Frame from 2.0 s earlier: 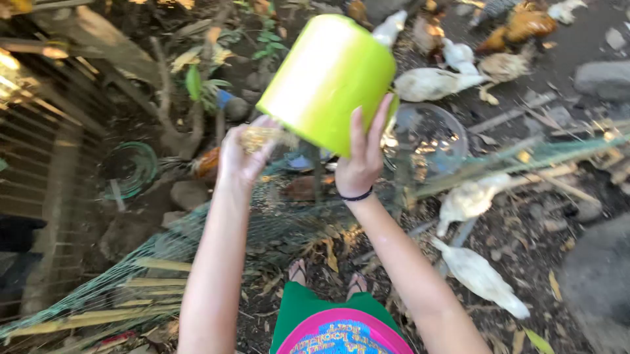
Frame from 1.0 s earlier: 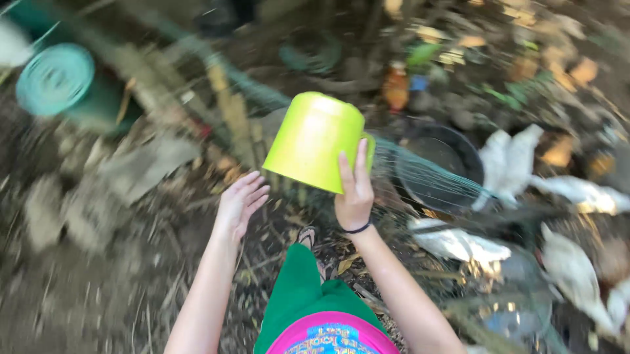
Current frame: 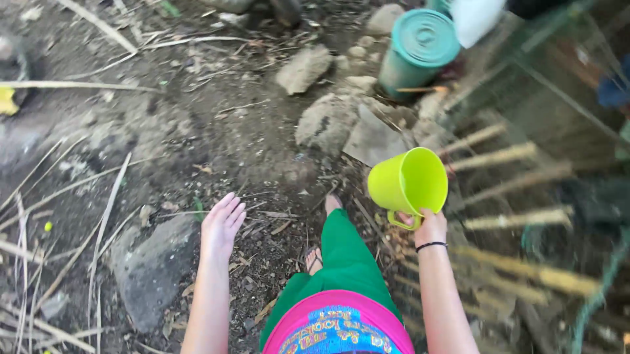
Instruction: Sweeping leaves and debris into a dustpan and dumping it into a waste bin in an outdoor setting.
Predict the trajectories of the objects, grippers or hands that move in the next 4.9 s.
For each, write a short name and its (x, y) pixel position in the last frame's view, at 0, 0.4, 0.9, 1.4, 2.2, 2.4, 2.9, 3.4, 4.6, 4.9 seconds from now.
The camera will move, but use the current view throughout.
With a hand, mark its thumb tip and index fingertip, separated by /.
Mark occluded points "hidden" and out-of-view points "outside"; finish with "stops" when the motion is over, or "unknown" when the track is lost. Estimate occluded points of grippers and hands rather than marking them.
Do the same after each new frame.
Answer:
lime green plastic pitcher: (408, 183) (374, 79) (355, 21) (368, 43) (382, 34) (384, 32) (397, 21) (427, 32) (392, 40) (403, 37)
round teal bin lid: (425, 37) (425, 37) (425, 37) (425, 37) (425, 37) (425, 37) (425, 37) (425, 37) (429, 49) (445, 34)
left hand: (225, 205)/(230, 194) (197, 112)/(204, 112) (143, 42)/(154, 46) outside outside outside outside outside/(394, 5) (407, 21)/(405, 23) (437, 3)/(437, 4)
right hand: (420, 207)/(423, 198) (390, 93)/(388, 86) (368, 33)/(364, 31) (367, 57)/(363, 55) (375, 43)/(375, 42) (375, 40)/(377, 39) (390, 29)/(388, 29) (424, 39)/(424, 40) (390, 41)/(389, 44) (397, 39)/(397, 43)

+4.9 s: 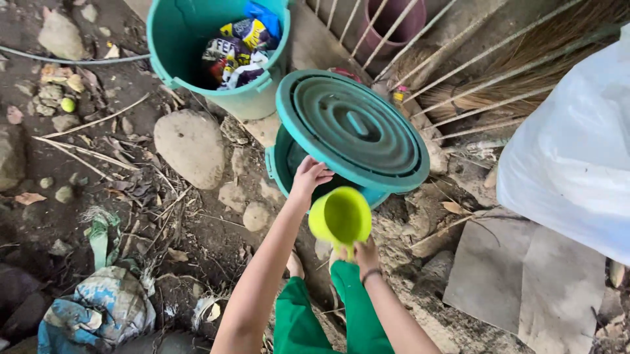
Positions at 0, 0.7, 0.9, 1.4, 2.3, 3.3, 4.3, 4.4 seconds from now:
round teal bin lid: (354, 128) (341, 136) stops
left hand: (323, 162)/(323, 162) (210, 261)/(218, 251) (85, 321)/(101, 294) outside outside outside outside outside
right hand: (356, 241)/(357, 235) (320, 233)/(317, 221) (276, 188)/(271, 174) (146, 50)/(142, 45) (54, 28)/(57, 31) (72, 34)/(74, 31) outside/(13, 10) outside

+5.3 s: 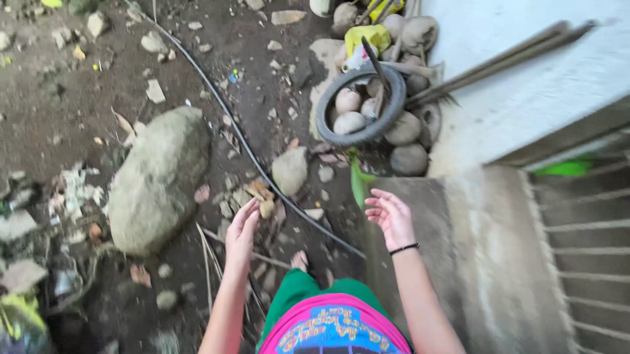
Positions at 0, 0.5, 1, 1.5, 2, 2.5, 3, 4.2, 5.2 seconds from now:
left hand: (254, 216)/(254, 202) (226, 66)/(227, 61) outside outside outside outside outside outside outside
right hand: (382, 200)/(374, 193) (333, 67)/(328, 65) outside outside outside outside outside outside outside

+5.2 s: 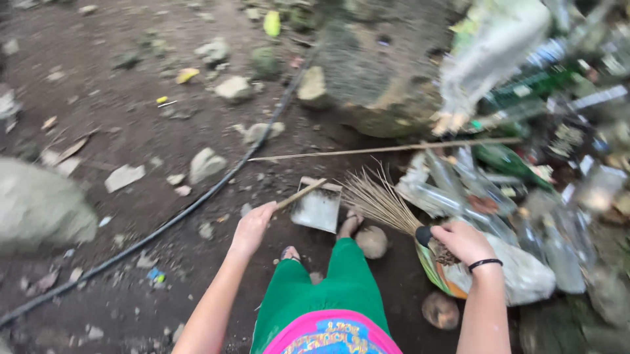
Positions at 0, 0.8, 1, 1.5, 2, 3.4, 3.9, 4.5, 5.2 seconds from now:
short stick broom: (394, 210) (256, 151) (236, 122) (205, 111) (195, 34) (151, 105) (158, 119) (144, 66) (87, 14)
metal dustpan with wooden handle: (317, 206) (173, 237) (168, 214) (163, 153) (145, 139) (142, 140) (141, 141) (146, 141) (127, 146)
yellow-orange leaf: (187, 75) (187, 75) (187, 75) (187, 75) (187, 75) (139, 134) (125, 130) (107, 124) (86, 143)
small yellow-green fruit: (161, 99) (161, 99) (161, 99) (161, 99) (161, 99) (161, 99) (145, 116) (134, 126) (118, 141)
left hand: (267, 220)/(275, 207) (33, 248)/(19, 251) outside outside outside (19, 85)/(11, 79) (10, 85)/(1, 84) (24, 109)/(14, 114) outside
right hand: (433, 232)/(439, 236) (265, 146)/(269, 158) (234, 107)/(233, 126) (196, 97)/(196, 106) (171, 45)/(179, 39) (123, 76)/(133, 80) (133, 106)/(141, 101) (125, 60)/(133, 59) outside

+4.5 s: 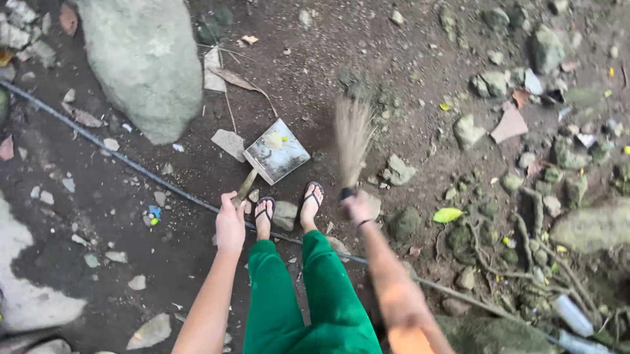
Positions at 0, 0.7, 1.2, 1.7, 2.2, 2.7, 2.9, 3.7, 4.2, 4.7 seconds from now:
short stick broom: (351, 152) (376, 130) (291, 54) outside outside outside outside outside outside outside
metal dustpan with wooden handle: (277, 152) (240, 152) (175, 77) outside outside outside outside outside outside outside
yellow-orange leaf: (275, 142) (243, 146) (203, 105) (179, 42) (185, 18) (188, 17) (188, 20) (184, 13) (183, 15) (188, 39)
small yellow-green fruit: (285, 154) (261, 171) (232, 126) (214, 68) (221, 33) (221, 26) (222, 29) (218, 26) (218, 29) (221, 48)
left hand: (243, 203)/(233, 195) (205, 211)/(196, 210) (165, 148)/(156, 148) (114, 48)/(103, 49) outside outside outside outside (153, 0)/outside (162, 25)/(149, 24)
right hand: (345, 199)/(351, 196) (398, 170)/(393, 168) (336, 96)/(328, 97) outside outside outside outside outside outside outside

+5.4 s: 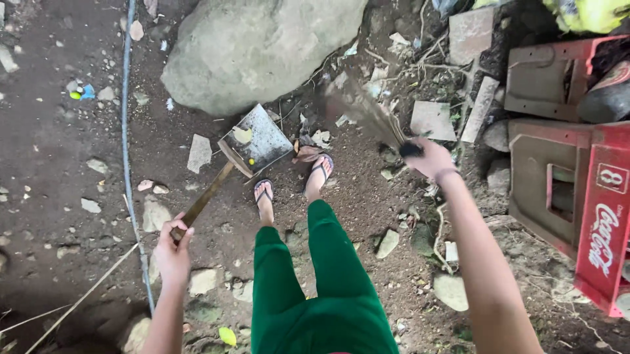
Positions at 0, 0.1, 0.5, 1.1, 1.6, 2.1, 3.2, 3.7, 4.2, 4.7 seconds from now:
short stick broom: (376, 118) (383, 137) (368, 134) (355, 203) (221, 229) (268, 193) (243, 213) (208, 241) (183, 221) (176, 257)
metal dustpan with wooden handle: (255, 141) (252, 140) (229, 158) (179, 202) (179, 207) (165, 217) (130, 255) (121, 258) (118, 260) (112, 264)
yellow-orange leaf: (242, 136) (239, 135) (213, 154) (167, 196) (166, 203) (139, 218) (108, 263) (102, 265) (99, 268) (94, 270)
small yellow-green fruit: (251, 161) (248, 161) (224, 180) (171, 220) (180, 224) hidden hidden hidden hidden hidden
reddish-brown dry leaf: (333, 103) (314, 132) (305, 143) (305, 143) (260, 170) (159, 229) (130, 266) (121, 269) (117, 272) (114, 274)
left hand: (192, 229)/(183, 227) (185, 232)/(177, 230) (149, 248)/(139, 247) (121, 255)/(111, 252) (141, 258)/(131, 257) (111, 283)/(100, 281) (105, 315)/(94, 315) (126, 301)/(117, 300) stops
right hand: (409, 163)/(410, 143) (434, 177)/(432, 155) (358, 182)/(363, 172) (345, 242)/(355, 232) (226, 281)/(239, 260) (283, 244)/(294, 222) (266, 252)/(278, 231) (233, 276)/(240, 257) (212, 262)/(222, 239) (209, 299)/(215, 269)

